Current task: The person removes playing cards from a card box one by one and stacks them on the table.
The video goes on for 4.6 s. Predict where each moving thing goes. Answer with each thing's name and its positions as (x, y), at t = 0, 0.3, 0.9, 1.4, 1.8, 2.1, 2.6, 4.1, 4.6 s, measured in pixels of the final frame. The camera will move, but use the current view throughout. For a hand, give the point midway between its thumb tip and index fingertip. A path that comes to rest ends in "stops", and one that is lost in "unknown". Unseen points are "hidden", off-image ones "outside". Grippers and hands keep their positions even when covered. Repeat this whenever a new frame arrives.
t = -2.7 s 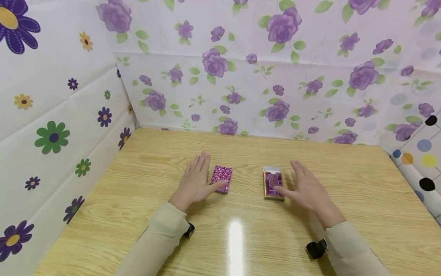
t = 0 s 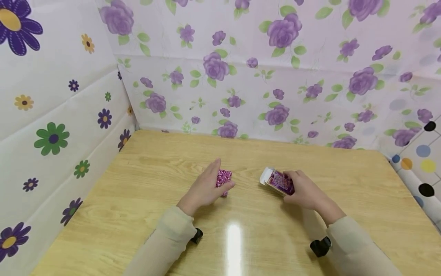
shiny purple card box: (280, 182) (281, 179) (280, 176) (279, 174) (277, 175) (277, 175) (277, 175) (272, 178) (272, 177)
right hand: (280, 183) (281, 180) (280, 175) (278, 174) (276, 174) (276, 174) (277, 176) (273, 177) (273, 176)

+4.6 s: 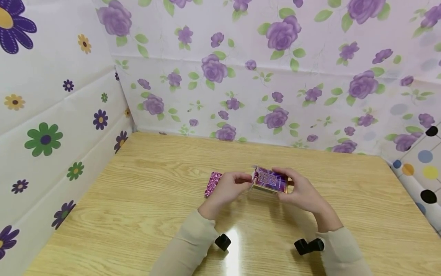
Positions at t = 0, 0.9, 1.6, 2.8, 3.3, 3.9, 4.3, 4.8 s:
shiny purple card box: (270, 181) (269, 181) (269, 181) (273, 178) (274, 178) (276, 177) stops
pink patterned playing card: hidden hidden (254, 177) (253, 173) (253, 172) (251, 171) (250, 170) (249, 169)
left hand: (249, 180) (250, 177) (249, 179) (244, 174) (242, 172) (238, 169) (236, 168) (232, 166)

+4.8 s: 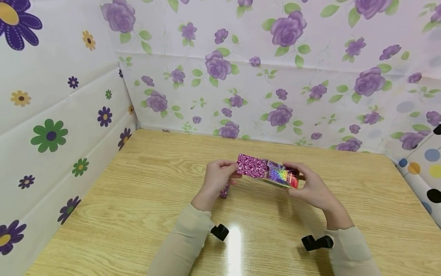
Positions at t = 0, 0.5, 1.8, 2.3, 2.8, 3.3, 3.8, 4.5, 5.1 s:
pink patterned playing card: (252, 166) (248, 165) (239, 164) (234, 166) (230, 169) (227, 170) (222, 171) (221, 176) (220, 178)
left hand: (236, 164) (231, 161) (223, 159) (219, 158) (218, 157) (218, 156) (215, 156) (215, 159) (215, 162)

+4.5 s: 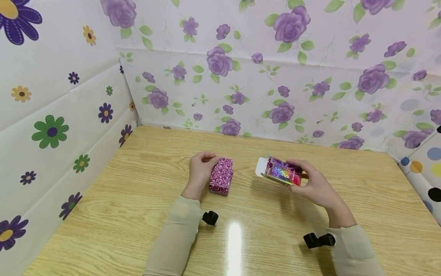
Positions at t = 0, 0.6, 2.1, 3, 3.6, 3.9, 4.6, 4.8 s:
pink patterned playing card: (222, 173) (220, 176) (222, 180) (222, 180) (226, 183) stops
left hand: (216, 156) (216, 159) (217, 164) (217, 166) (215, 163) (216, 161) (223, 158) (225, 158)

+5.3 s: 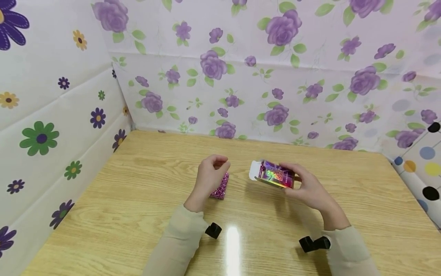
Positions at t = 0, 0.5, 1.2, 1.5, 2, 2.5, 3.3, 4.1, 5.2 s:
left hand: (227, 161) (231, 161) (237, 162) (242, 165) (247, 168) (246, 170) (251, 177) stops

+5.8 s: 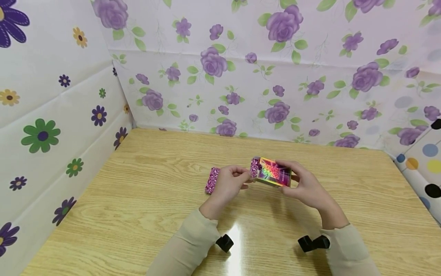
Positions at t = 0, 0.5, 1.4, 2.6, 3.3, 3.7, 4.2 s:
pink patterned playing card: (255, 168) (255, 167) (254, 166) (250, 162) (245, 160) (242, 160) (237, 163)
left hand: (247, 173) (246, 171) (242, 168) (233, 162) (226, 158) (223, 156) (220, 155)

